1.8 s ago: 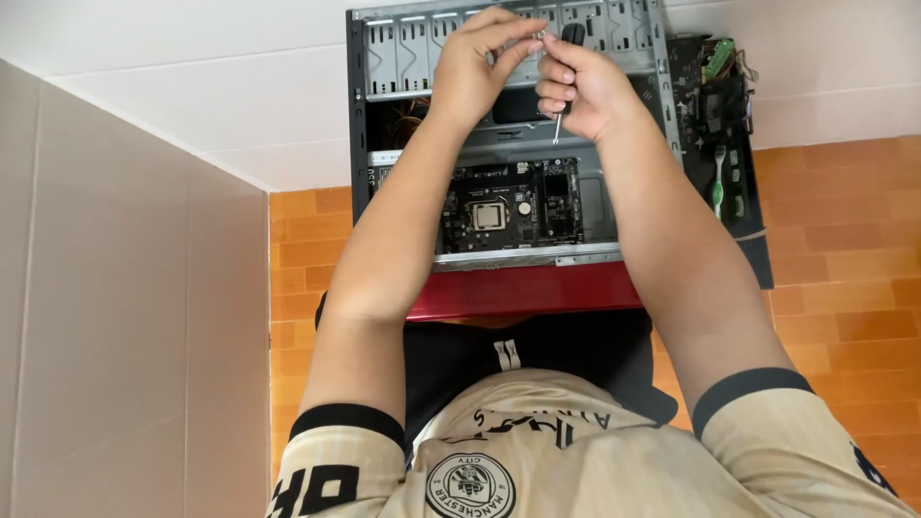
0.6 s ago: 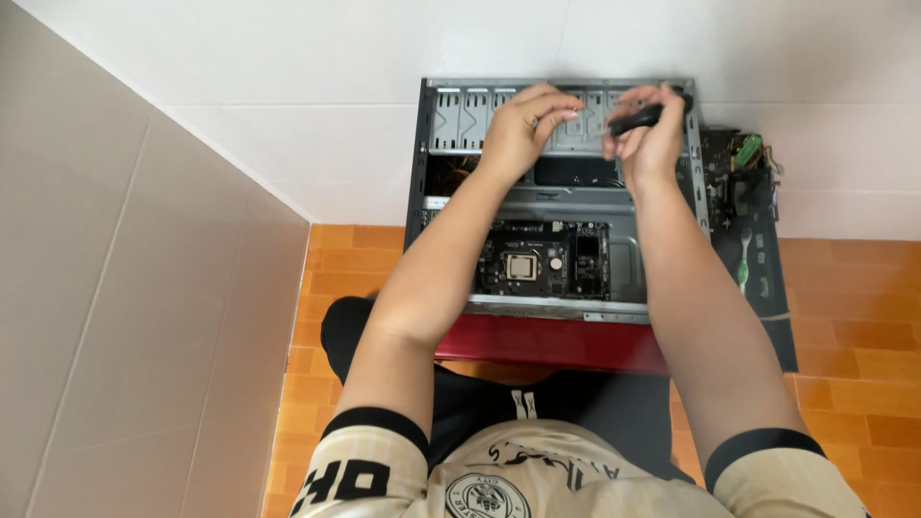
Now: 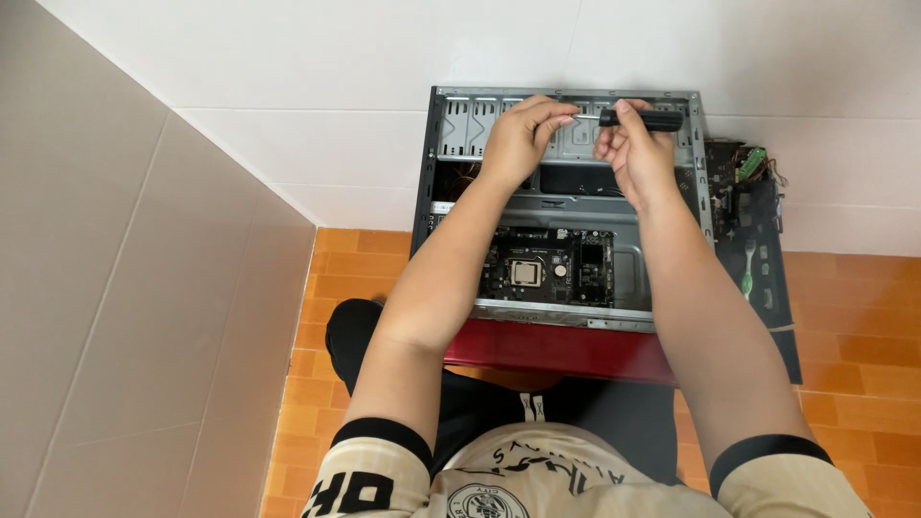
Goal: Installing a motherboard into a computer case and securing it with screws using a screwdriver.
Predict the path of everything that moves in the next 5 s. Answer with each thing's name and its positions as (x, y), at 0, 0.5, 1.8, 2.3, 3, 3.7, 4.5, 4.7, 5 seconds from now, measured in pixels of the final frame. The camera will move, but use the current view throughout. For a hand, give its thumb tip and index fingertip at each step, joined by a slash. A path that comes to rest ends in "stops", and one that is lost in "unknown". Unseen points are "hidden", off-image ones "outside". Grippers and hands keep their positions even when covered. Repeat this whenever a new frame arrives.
black-handled screwdriver: (632, 119) (631, 114) (601, 134) (545, 176) (497, 209) (491, 215) (501, 214) stops
small silver screw: (576, 115) (573, 115) (552, 142) (518, 197) hidden hidden hidden hidden hidden
left hand: (570, 119)/(579, 112) (568, 115)/(576, 111) (550, 146)/(558, 137) (530, 149)/(536, 147) (518, 194)/(513, 187) (506, 210)/(500, 196) (494, 222)/(495, 205) (493, 221)/(497, 204) (496, 223)/(503, 201)
right hand: (618, 104)/(620, 110) (615, 112)/(602, 104) (583, 133)/(570, 131) (531, 188)/(525, 184) (486, 224)/(500, 222) (481, 224)/(490, 217) (515, 223)/(502, 208) (501, 204)/(502, 216) (497, 198)/(500, 209)

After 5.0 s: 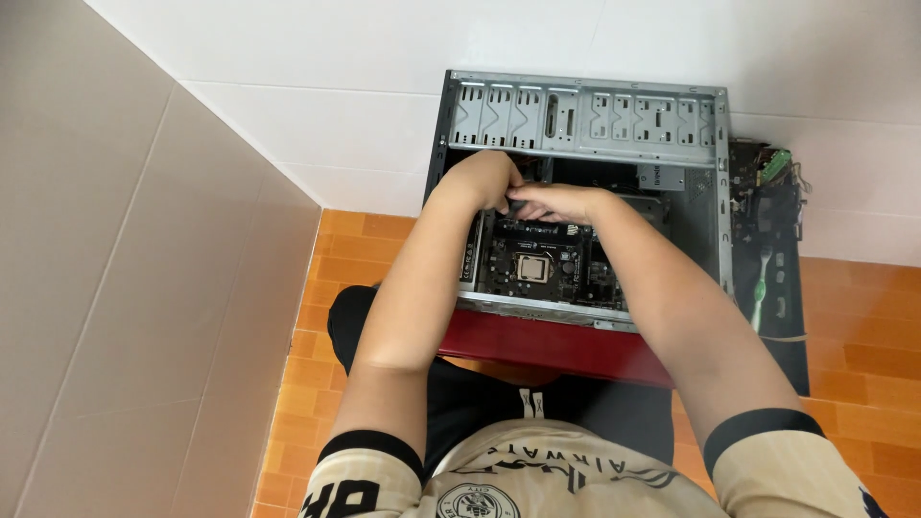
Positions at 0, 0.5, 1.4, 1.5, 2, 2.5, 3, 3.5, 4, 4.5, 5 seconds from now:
left hand: (507, 216)/(516, 193) (513, 218)/(519, 198) (514, 208)/(522, 190) (521, 215)/(519, 191) (516, 206)/(512, 191) (512, 209)/(514, 192) (509, 209)/(515, 198) (515, 211)/(519, 183) (524, 216)/(509, 197) (521, 213)/(512, 193) (501, 198)/(497, 197)

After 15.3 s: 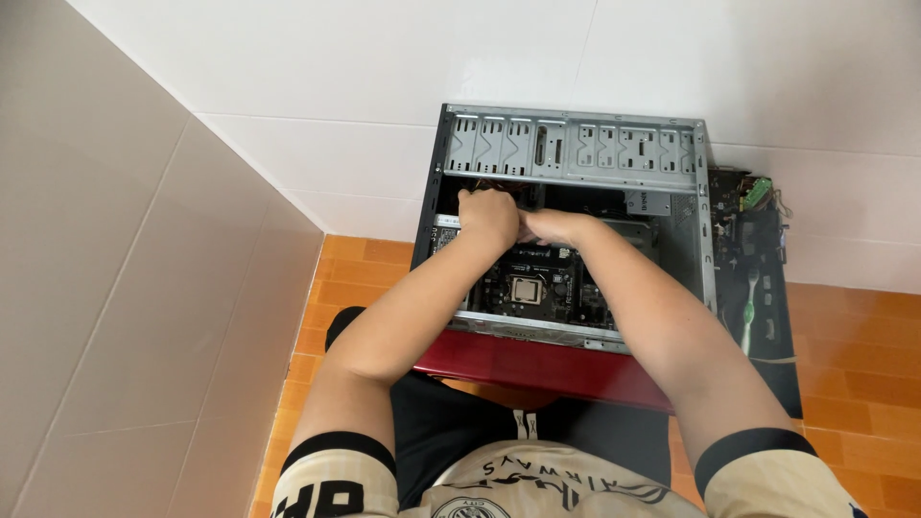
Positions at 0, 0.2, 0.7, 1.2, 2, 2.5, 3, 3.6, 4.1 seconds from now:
left hand: (502, 218)/(497, 221) (503, 220)/(498, 221) (508, 212)/(503, 219) (491, 217)/(489, 225) (499, 220)/(499, 222) (497, 218)/(495, 218) (500, 225)/(498, 228) (561, 244)/(564, 237) (564, 225)/(554, 229)
right hand: (498, 214)/(500, 230) (498, 215)/(500, 228) (500, 225)/(502, 230) (512, 229)/(516, 227) (556, 225)/(547, 223) (599, 290)/(588, 269) (610, 292)/(601, 274) (614, 283)/(613, 273) (783, 290)/(771, 296)

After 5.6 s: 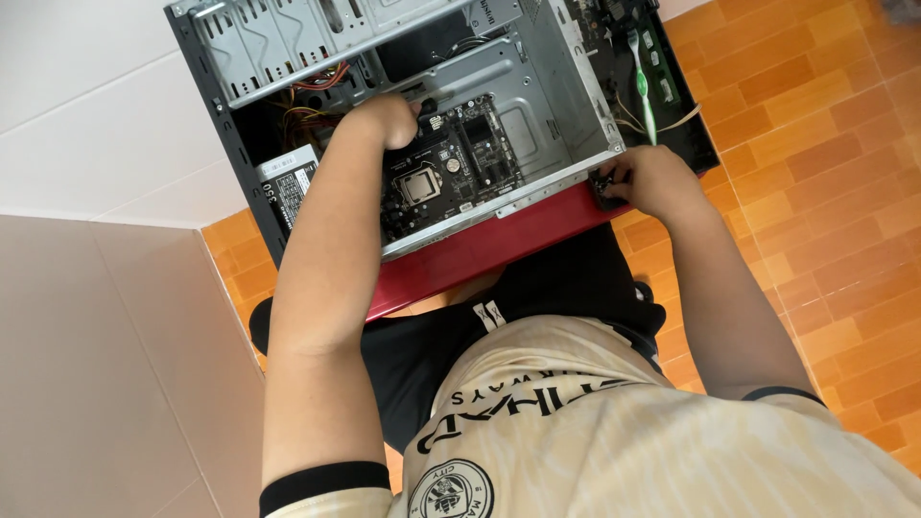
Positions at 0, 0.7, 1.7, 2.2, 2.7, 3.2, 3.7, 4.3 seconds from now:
black-handled screwdriver: (426, 108) (426, 110) (428, 115) (428, 116) (428, 116) (423, 113) (426, 97) outside
left hand: (396, 126)/(418, 111) (394, 126)/(415, 113) (411, 111)/(405, 120) (414, 111)/(405, 120) (417, 111)/(403, 124) (413, 116)/(398, 122) (422, 94)/(422, 98) (354, 12)/(362, 4)
right hand: (607, 194)/(604, 178) (621, 182)/(615, 169) (606, 183)/(603, 177) (603, 188)/(605, 181) (604, 175)/(611, 173) (621, 160)/(620, 158) outside/(677, 18) outside

